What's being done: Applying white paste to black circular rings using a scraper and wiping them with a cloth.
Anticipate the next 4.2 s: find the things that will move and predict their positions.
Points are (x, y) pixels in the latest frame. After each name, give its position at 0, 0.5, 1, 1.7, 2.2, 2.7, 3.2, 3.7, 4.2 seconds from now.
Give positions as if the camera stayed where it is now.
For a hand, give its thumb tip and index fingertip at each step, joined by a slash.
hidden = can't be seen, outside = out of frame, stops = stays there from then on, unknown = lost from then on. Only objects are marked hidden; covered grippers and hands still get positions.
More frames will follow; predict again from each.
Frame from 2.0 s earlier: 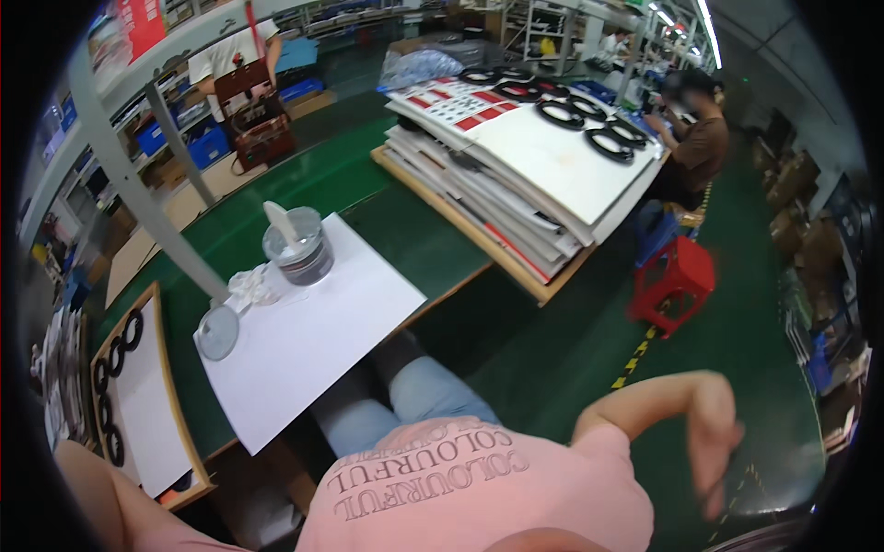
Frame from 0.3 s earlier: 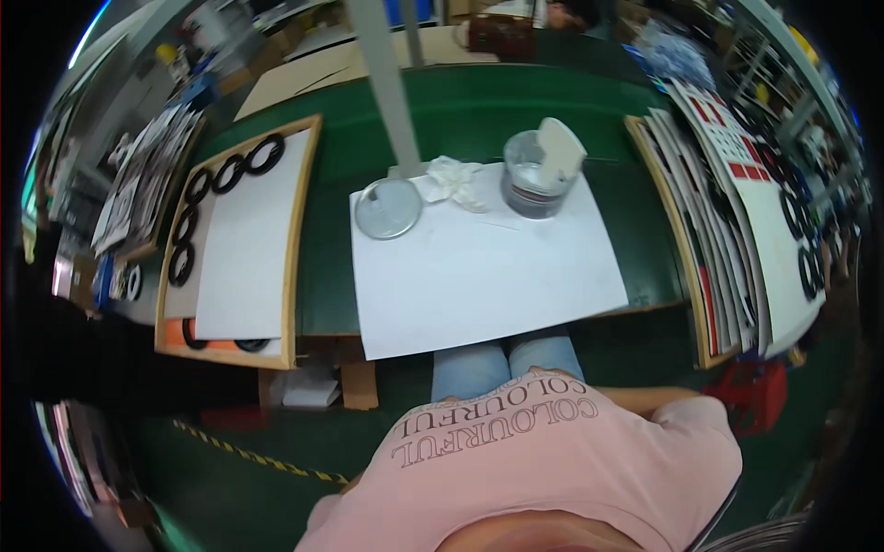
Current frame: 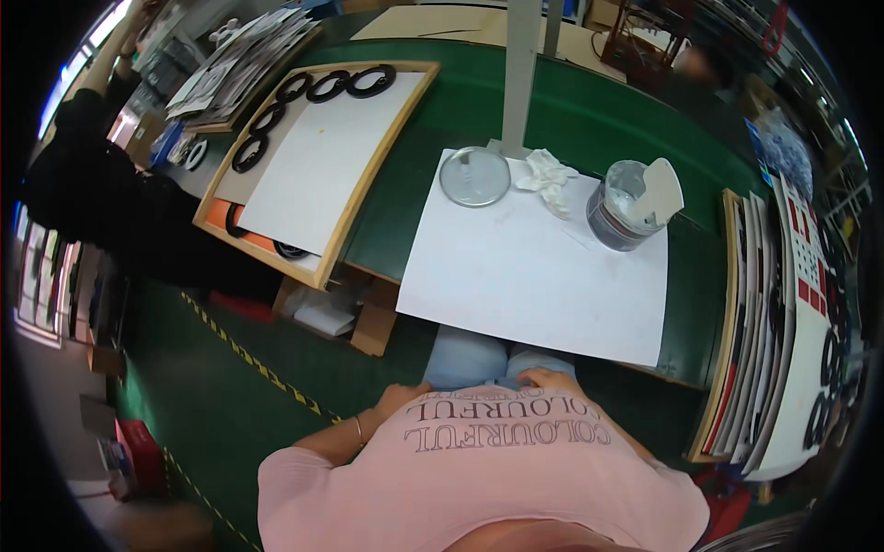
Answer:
black plastic ring: (370, 81) (370, 81) (370, 81) (370, 81) (370, 81) (370, 81) (336, 97) (397, 193) (431, 230)
left hand: (433, 405)/(430, 397) (519, 324)/(522, 314) (497, 295)/(489, 295) (452, 241)/(447, 239) (349, 103)/(339, 111) (364, 87)/(358, 95) (314, 88)/(320, 90) (358, 186)/(368, 189) (414, 232)/(406, 234)
right hand: (529, 393)/(524, 388) (647, 341)/(649, 337) (640, 338)/(643, 335) (656, 342)/(657, 338) (662, 343)/(664, 338) (648, 345)/(652, 341) (666, 323)/(668, 317) (649, 183)/(664, 170) (674, 184)/(679, 169)

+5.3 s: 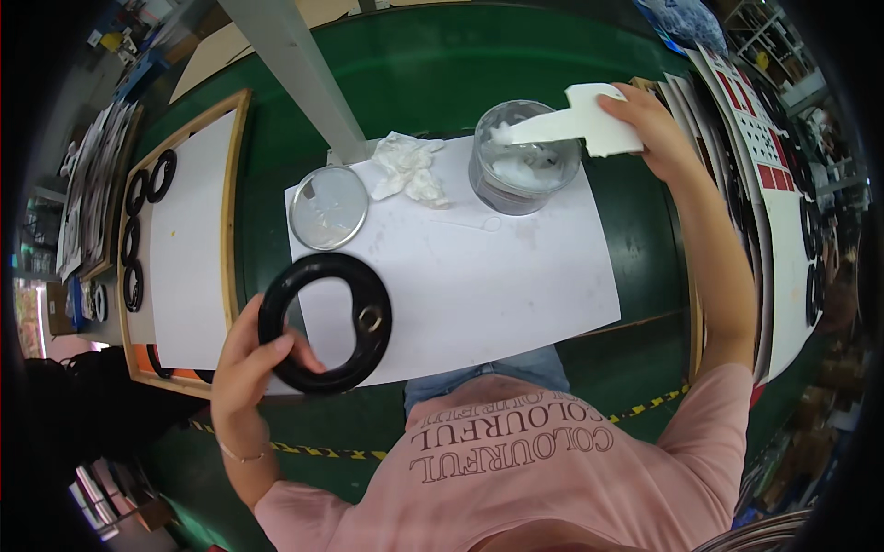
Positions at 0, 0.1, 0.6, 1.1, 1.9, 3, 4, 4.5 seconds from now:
white plastic scraper: (580, 123) (594, 126) (619, 225) (612, 230) (616, 249) (601, 236) (572, 234) (574, 230)
black plastic ring: (325, 323) (347, 294) (459, 208) (471, 212) (466, 213) (383, 222) (427, 226) (428, 220)
left hand: (290, 334)/(293, 313) (294, 295)/(308, 281) (390, 197)/(422, 183) (393, 196)/(426, 184) (394, 196)/(424, 180) (316, 235)/(341, 221) (383, 237)/(389, 234) (403, 249)/(400, 241)
right hand: (595, 105)/(590, 99) (617, 111)/(610, 100) (665, 255)/(670, 245) (649, 266)/(658, 262) (655, 284)/(656, 284) (630, 273)/(622, 257) (633, 265)/(624, 242) (617, 249)/(614, 234)

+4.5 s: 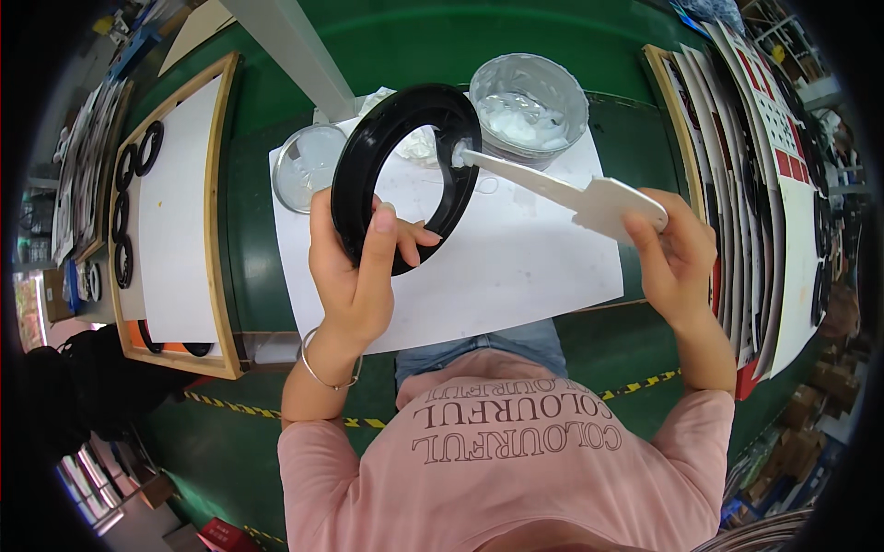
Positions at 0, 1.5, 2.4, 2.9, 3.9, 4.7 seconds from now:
white plastic scraper: (580, 197) (662, 197) (573, 220) (585, 217) (582, 217) (593, 198)
black plastic ring: (406, 178) (392, 182) (413, 186) (414, 185) (411, 185) (394, 192)
left hand: (383, 211)/(381, 202) (332, 194)/(350, 183) (368, 196)/(375, 191) (370, 198)/(376, 189) (366, 200)/(372, 194) (339, 204)/(352, 189)
right hand: (628, 222)/(626, 206) (686, 242)/(683, 225) (634, 252)/(627, 238) (643, 245)/(638, 230) (636, 248)/(633, 231) (625, 239)/(611, 225)

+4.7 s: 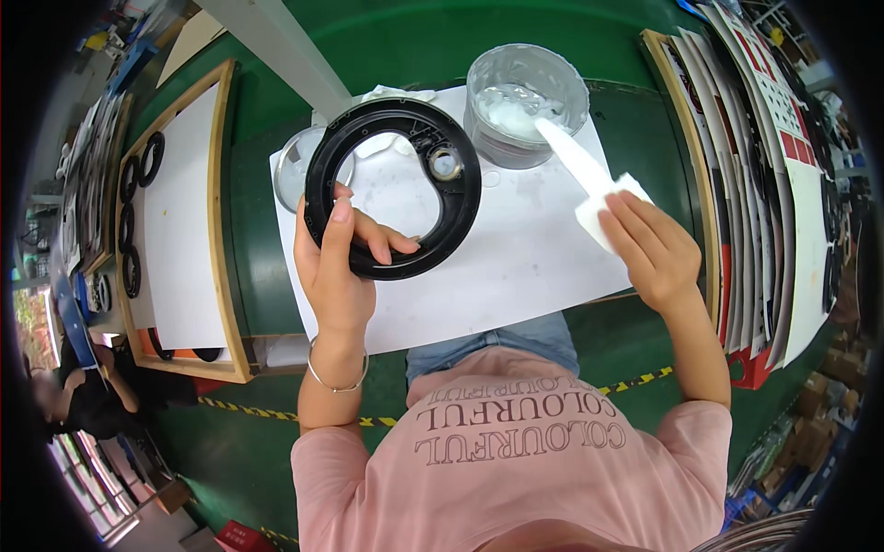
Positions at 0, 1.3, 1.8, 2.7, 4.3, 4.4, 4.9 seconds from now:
white plastic scraper: (597, 186) (622, 194) (632, 219) (610, 238) (593, 134) (601, 171) (631, 209)
black plastic ring: (392, 188) (445, 189) (437, 187) (433, 180) (400, 175) (398, 178) (417, 176)
left hand: (336, 202)/(350, 187) (366, 169)/(394, 163) (361, 169)/(389, 162) (385, 175)/(398, 160) (348, 179)/(361, 168) (343, 182)/(359, 169) (368, 181)/(382, 164)
right hand: (631, 227)/(617, 213) (686, 220)/(679, 207) (677, 257)/(678, 242) (647, 284)/(649, 281) (648, 171)/(647, 144) (643, 215)/(628, 197) (677, 230)/(685, 202)

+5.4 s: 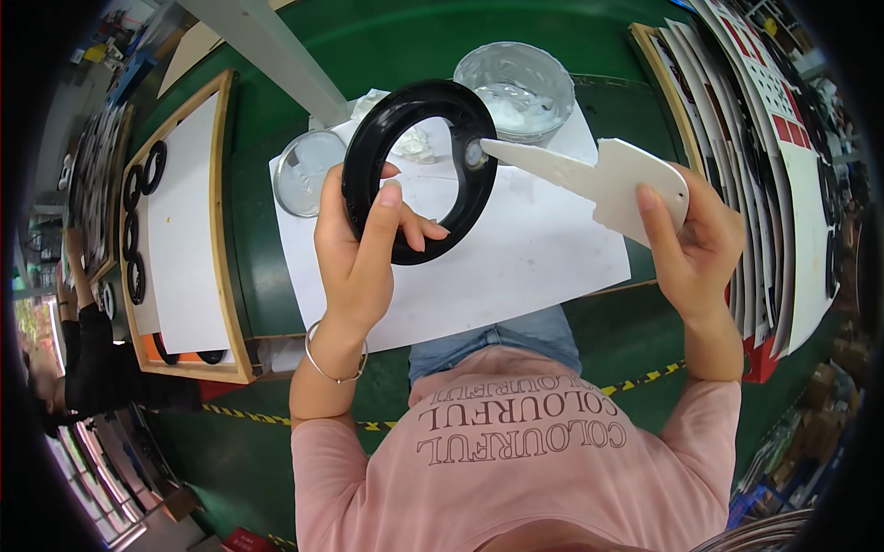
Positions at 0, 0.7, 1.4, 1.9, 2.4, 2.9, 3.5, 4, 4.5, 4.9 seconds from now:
white plastic scraper: (608, 179) (572, 201) (563, 184) (589, 149) (658, 93) (623, 67) hidden hidden (618, 76) (639, 84)
black plastic ring: (420, 171) (411, 171) (406, 170) (389, 177) (451, 142) (754, 172) (739, 25) (753, 35) stops
left hand: (387, 183)/(394, 170) (371, 181)/(381, 168) (368, 184)/(377, 169) (337, 189)/(349, 174) (361, 146)/(388, 132) (743, 125)/(739, 138) (747, 17)/(717, 7) (756, 55)/(738, 27) (494, 257)/(511, 227) (259, 303)/(252, 287)
right hand: (643, 195)/(648, 172) (637, 226)/(618, 213) (608, 184)/(593, 171) (633, 180)/(622, 167) (685, 125)/(681, 116) (637, 120)/(642, 101) (611, 108)/(613, 101) (605, 106)/(602, 94) (643, 100)/(644, 90) (656, 104)/(656, 100)

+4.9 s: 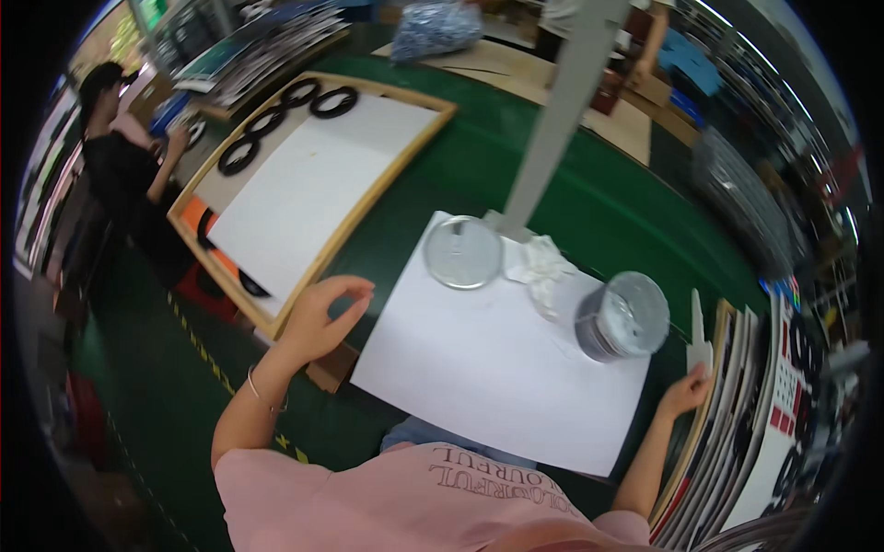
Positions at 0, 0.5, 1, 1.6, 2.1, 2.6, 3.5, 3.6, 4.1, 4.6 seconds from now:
white plastic scraper: (699, 345) (724, 325) (705, 353) (705, 349) (707, 372) (691, 332) (698, 329) (704, 349) (664, 410) (659, 427)
black plastic ring: (333, 102) (333, 102) (333, 102) (347, 157) (334, 162) (319, 175) (566, 354) (576, 360) (586, 384) (588, 389)
left hand: (362, 303)/(367, 288) (321, 174)/(318, 160) (324, 131)/(323, 109) (361, 167)/(345, 155) (311, 158)/(308, 167) (292, 169)/(296, 169) (520, 324)/(536, 319) (534, 328)/(550, 327) (555, 338)/(569, 347) (561, 337)/(571, 351)
right hand: (701, 365)/(703, 362) (733, 349)/(735, 346) (714, 377)/(716, 372) (715, 371)/(711, 370) (723, 393)/(724, 385) (709, 324)/(711, 314) (726, 330)/(726, 316) (732, 361)/(736, 341) (689, 433)/(689, 428) (673, 456)/(681, 447)

